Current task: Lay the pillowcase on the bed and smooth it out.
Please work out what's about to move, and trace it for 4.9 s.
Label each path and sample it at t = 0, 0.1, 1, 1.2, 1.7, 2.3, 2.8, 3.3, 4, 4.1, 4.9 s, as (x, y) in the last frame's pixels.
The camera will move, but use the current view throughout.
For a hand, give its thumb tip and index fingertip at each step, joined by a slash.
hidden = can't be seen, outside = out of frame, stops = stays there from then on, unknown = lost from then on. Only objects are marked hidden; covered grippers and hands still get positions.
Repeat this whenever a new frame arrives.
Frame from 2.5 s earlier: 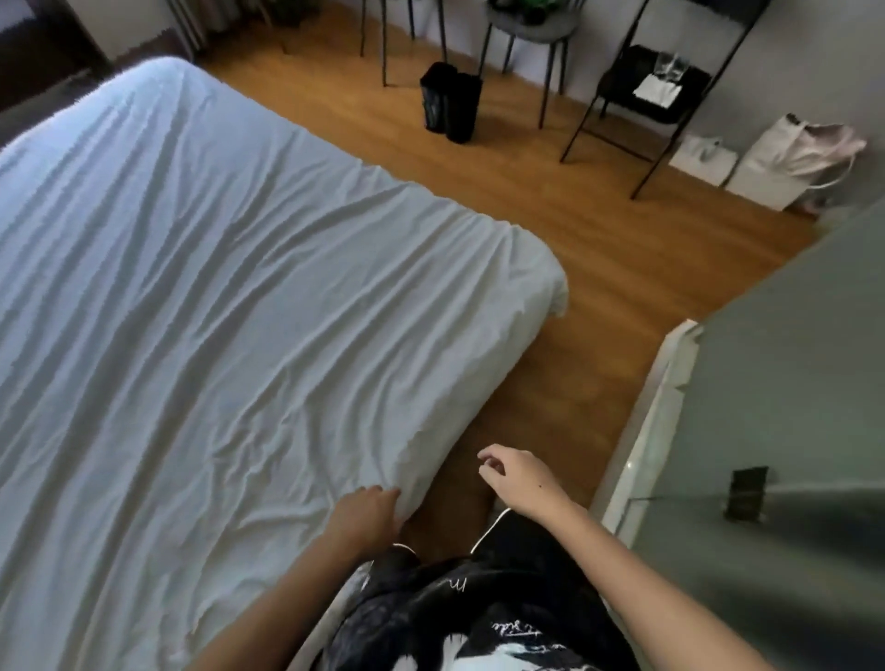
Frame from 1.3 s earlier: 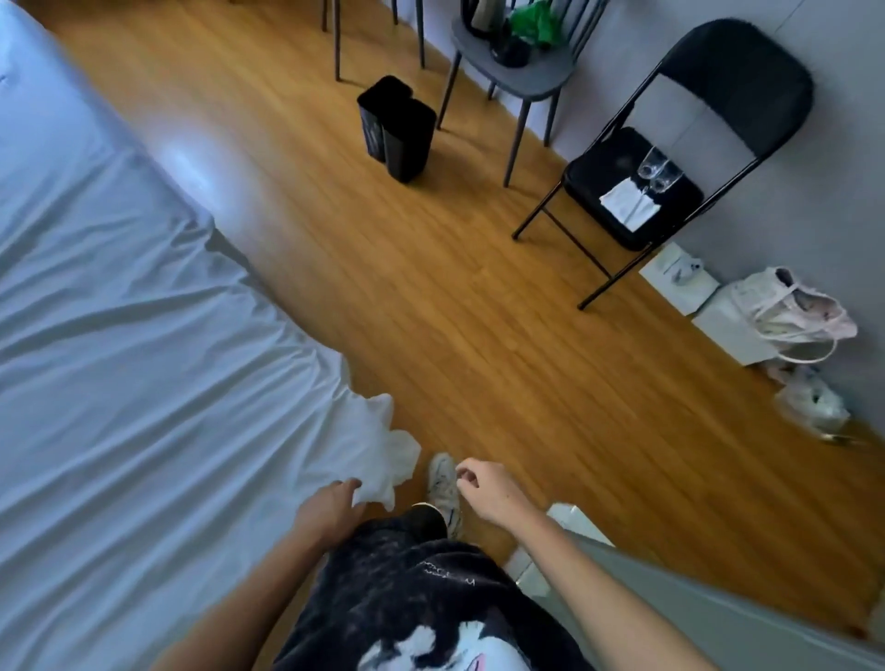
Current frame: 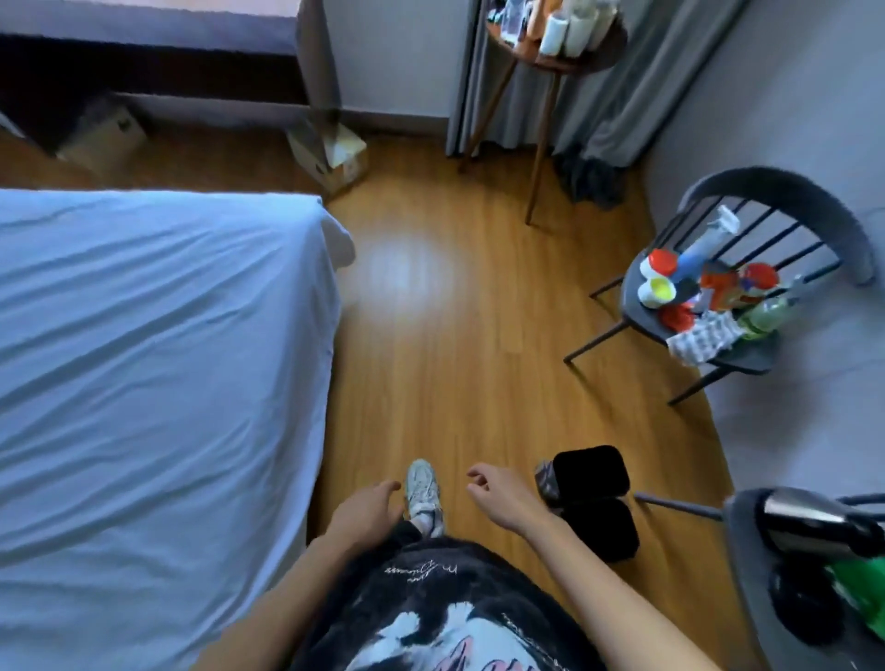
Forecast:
white duvet: (145, 401) (145, 401) (145, 401) (145, 401) (145, 401) (145, 401) (145, 401) (145, 401) outside outside outside
left hand: (404, 500)/(399, 481) (410, 434)/(406, 420) (305, 114)/(306, 126) (272, 85)/(271, 97) (125, 43)/(126, 57) outside outside outside outside outside outside
right hand: (470, 482)/(468, 473) (471, 425)/(470, 419) (355, 61)/(357, 72) (305, 42)/(309, 55) (140, 19)/(147, 34) outside outside outside outside outside outside

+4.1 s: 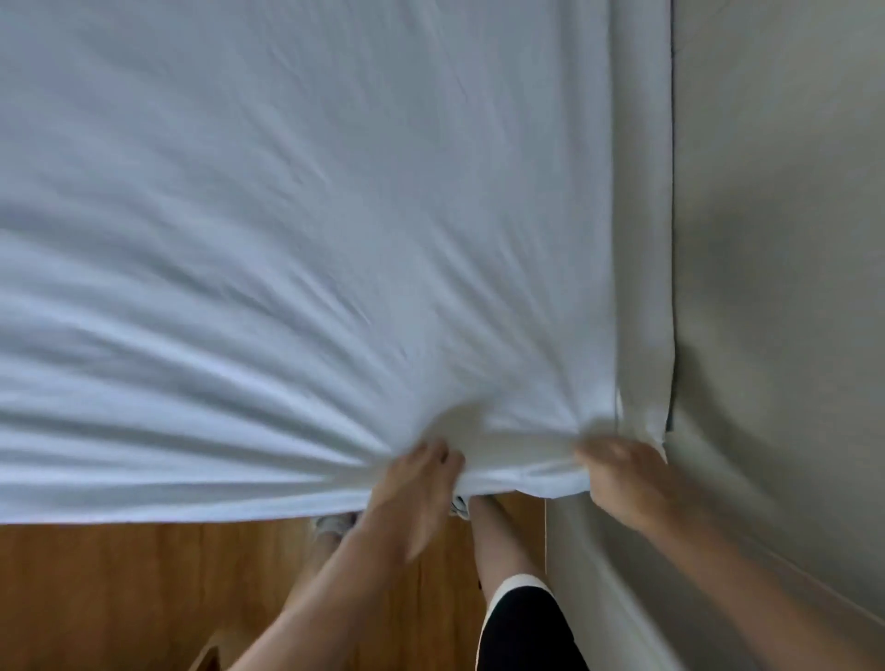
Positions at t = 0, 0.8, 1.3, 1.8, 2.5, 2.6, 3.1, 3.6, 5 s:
white duvet: (318, 249) (295, 259) (301, 232) (258, 212) (274, 225) (253, 219) outside outside (266, 232)
left hand: (437, 480)/(449, 476) (392, 471)/(412, 438) (386, 406)/(367, 355) (326, 410)/(311, 390) (347, 431)/(337, 444) (352, 432)/(346, 434) (187, 607)/(205, 568) outside (260, 318)/(263, 277)
right hand: (603, 466)/(585, 460) (480, 402)/(476, 367) (572, 356)/(612, 335) (588, 346)/(624, 331) (624, 385)/(629, 374) (609, 372)/(625, 344) (344, 583)/(339, 536) (253, 439)/(257, 380) (425, 302)/(450, 274)

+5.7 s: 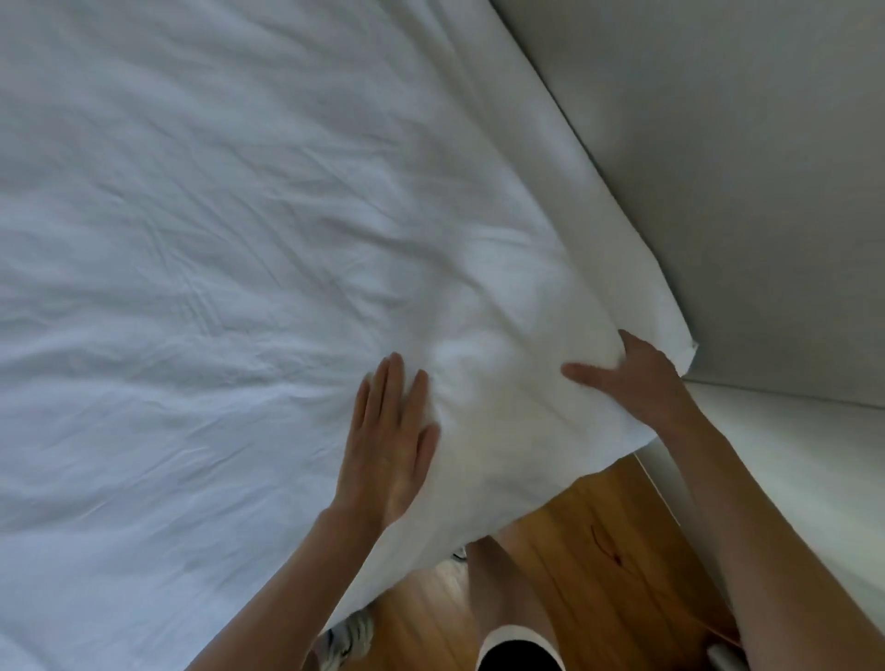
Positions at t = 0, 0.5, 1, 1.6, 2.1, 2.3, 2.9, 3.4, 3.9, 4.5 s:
white duvet: (277, 304) (208, 327) (175, 376) (171, 380) (144, 360) (136, 337) (43, 249) (42, 216) (80, 231) outside
left hand: (430, 421)/(415, 374) (377, 315)/(458, 286) (187, 430)/(220, 424) (169, 428)/(229, 412) (102, 284)/(199, 281) (107, 210)/(202, 190) (48, 168)/(86, 189) (37, 206)/(71, 182) (99, 123)/(84, 89) outside
right hand: (558, 367)/(587, 345) (490, 497)/(495, 467) (347, 605)/(356, 562) (274, 578)/(309, 548) (207, 463)/(232, 385) (213, 433)/(221, 354) (164, 288)/(164, 253) (82, 72)/outside (40, 33)/outside outside

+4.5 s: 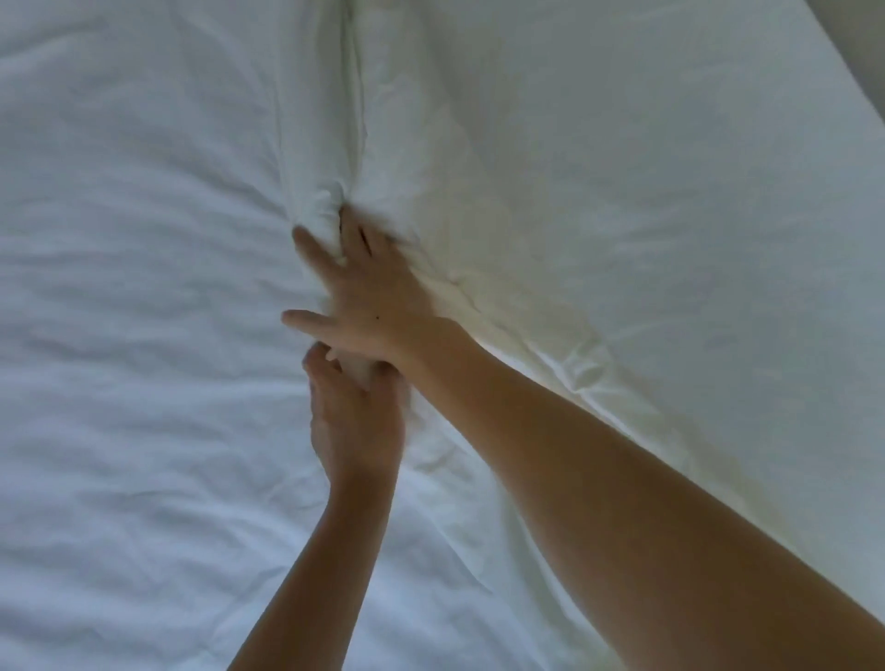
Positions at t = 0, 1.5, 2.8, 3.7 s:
white duvet: (277, 360) (335, 407) (541, 583) (540, 655)
left hand: (364, 348)/(336, 347) (334, 178)/(297, 133) (477, 393)/(417, 343) (546, 458)/(580, 477)
right hand: (301, 312)/(307, 231) (404, 446)/(377, 357) outside/(651, 649) outside

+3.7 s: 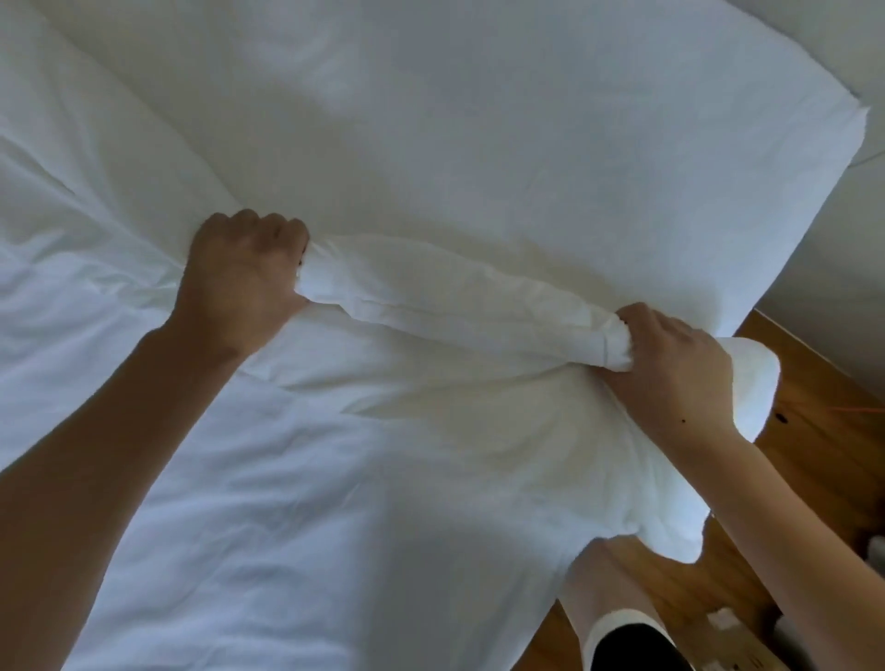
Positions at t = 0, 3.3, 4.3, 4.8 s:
white duvet: (318, 415) (200, 546) (196, 625) (135, 659)
left hand: (291, 280)/(278, 267) (60, 372)/(29, 386) outside outside
right hand: (593, 342)/(623, 331) (310, 487)/(327, 471) outside outside

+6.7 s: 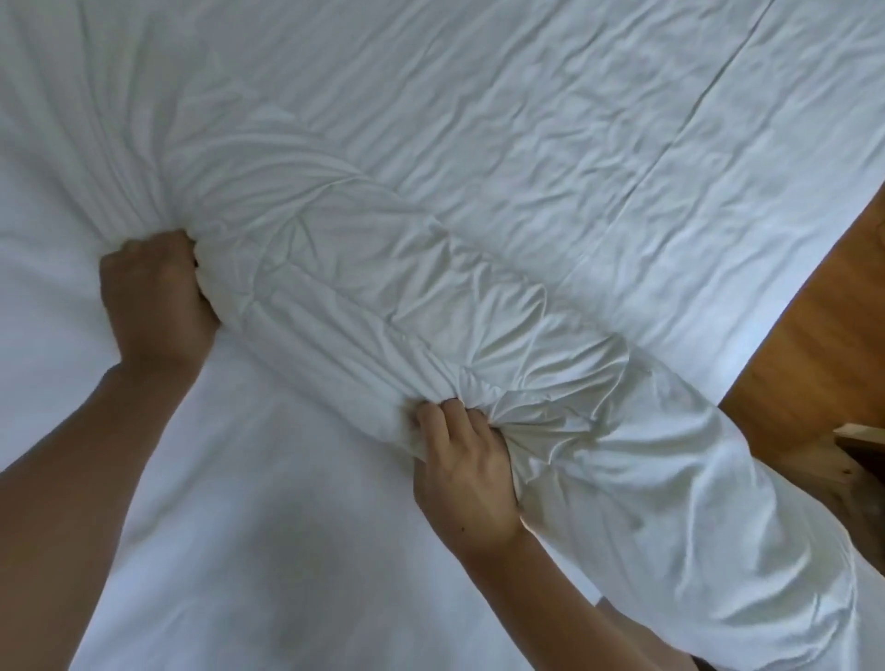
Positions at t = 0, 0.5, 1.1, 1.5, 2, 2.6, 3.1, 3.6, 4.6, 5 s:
white duvet: (332, 401) (276, 419) (87, 322) stops
left hand: (197, 294)/(194, 292) (262, 382)/(223, 283) unknown
right hand: (452, 451)/(429, 428) (478, 460)/(473, 440) unknown

